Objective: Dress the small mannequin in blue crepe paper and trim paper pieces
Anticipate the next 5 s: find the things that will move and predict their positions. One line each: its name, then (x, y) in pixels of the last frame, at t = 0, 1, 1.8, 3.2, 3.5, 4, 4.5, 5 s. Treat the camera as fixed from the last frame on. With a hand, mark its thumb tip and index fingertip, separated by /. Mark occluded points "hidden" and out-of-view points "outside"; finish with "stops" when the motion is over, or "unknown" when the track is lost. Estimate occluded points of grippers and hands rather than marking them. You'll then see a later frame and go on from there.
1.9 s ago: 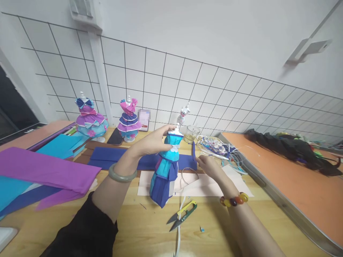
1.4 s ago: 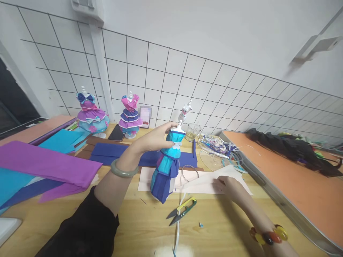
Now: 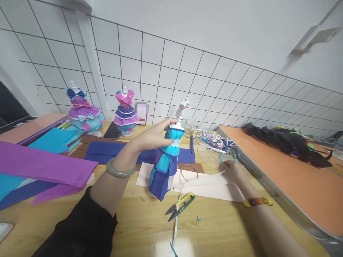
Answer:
right hand: (225, 166)/(223, 165) (222, 164)/(221, 168) (180, 147)/(178, 147) (176, 145)/(178, 148) (176, 144)/(178, 148) (179, 145)/(181, 144) (176, 144)/(186, 132) (176, 144)/(184, 132)

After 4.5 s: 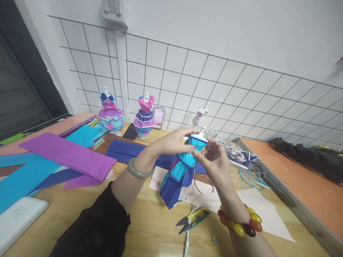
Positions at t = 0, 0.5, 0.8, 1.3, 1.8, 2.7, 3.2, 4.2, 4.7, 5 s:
small mannequin in teal and navy paper dress: (182, 168) (182, 168) (182, 167) (181, 167) (184, 170) (192, 165) (201, 140) (176, 131) stops
left hand: (195, 149)/(203, 131) (195, 149)/(203, 132) (195, 149)/(203, 132) (194, 149)/(203, 132) (197, 154)/(209, 137) (189, 119)/(193, 112) (159, 97)/(162, 96) (105, 85)/(108, 83) (123, 91)/(115, 82) (132, 92)/(117, 81)
right hand: (195, 152)/(206, 140) (196, 152)/(204, 141) (195, 152)/(205, 142) (206, 147)/(206, 141) (220, 141)/(211, 135) (214, 122)/(210, 128) (219, 103)/(218, 111) (182, 105)/(185, 110) stops

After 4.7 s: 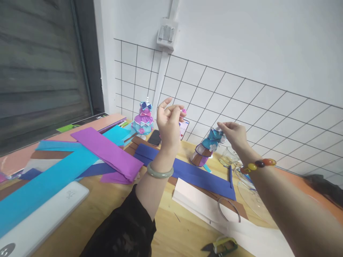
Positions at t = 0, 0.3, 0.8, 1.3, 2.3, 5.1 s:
thin white ribbon strip: outside outside outside outside outside (230, 241)
left hand: (179, 106)/(171, 98) (186, 108)/(173, 97) (186, 104)/(181, 102) (190, 105)/(198, 106) (222, 120)/(229, 132) (214, 216)/(212, 203)
right hand: (218, 123)/(219, 128) (219, 124)/(220, 128) (222, 124)/(222, 128) (243, 154)/(248, 164) (259, 234)/(255, 240) (255, 201)/(255, 212)

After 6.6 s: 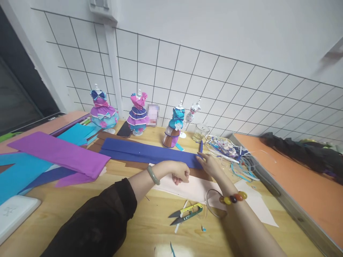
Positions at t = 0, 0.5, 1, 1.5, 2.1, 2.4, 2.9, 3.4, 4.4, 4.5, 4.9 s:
small navy crepe paper strip: (200, 148) (205, 151) (191, 165) (187, 165) (185, 168) (182, 170) (181, 170) (182, 169) (185, 172) (186, 170) (188, 169)
left hand: (188, 183)/(185, 182) (189, 185)/(184, 183) (189, 185)/(186, 182) (187, 192)/(189, 184) (192, 177)/(191, 174) (188, 170)/(183, 173) (187, 170)/(181, 173) (188, 167)/(182, 173) (190, 170)/(184, 175) stops
right hand: (197, 157)/(196, 157) (210, 158)/(209, 161) (201, 171)/(200, 168) (201, 170)/(199, 169) (191, 177)/(188, 176) (192, 175)/(189, 174) (189, 177)/(188, 172) (189, 178)/(187, 173) (189, 176)/(187, 177) (190, 175)/(188, 178) (194, 172)/(192, 176)

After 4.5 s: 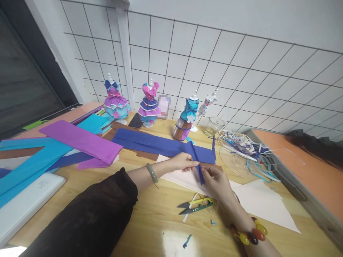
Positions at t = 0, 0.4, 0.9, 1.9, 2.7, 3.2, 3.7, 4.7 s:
left hand: (202, 163)/(194, 168) (203, 163)/(194, 167) (201, 163)/(198, 162) (200, 162)/(194, 164) (201, 164)/(195, 167) (203, 163)/(194, 171) (203, 168)/(195, 171) (199, 160)/(191, 160)
right hand: (201, 169)/(198, 171) (205, 166)/(202, 170) (204, 166)/(202, 171) (197, 175)/(193, 177) (198, 172)/(200, 179) (197, 172)/(204, 181) (198, 172)/(201, 178) (200, 174)/(200, 174)

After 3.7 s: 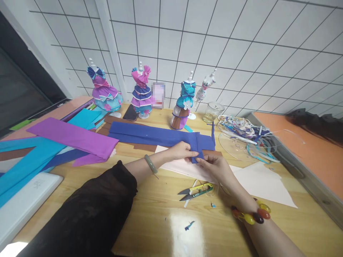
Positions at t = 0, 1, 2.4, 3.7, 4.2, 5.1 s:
small navy crepe paper strip: (196, 150) (193, 149) (201, 155) (201, 158) (203, 156) (204, 154)
left hand: (202, 155)/(194, 159) (198, 148)/(189, 148) (202, 145)/(199, 155) (205, 152)/(194, 159) (209, 163)/(207, 165) (209, 163)/(207, 164)
right hand: (197, 159)/(201, 165) (199, 162)/(199, 162) (205, 153)/(205, 155) (205, 153)/(206, 154) (209, 150)/(207, 152) (205, 154)/(204, 157)

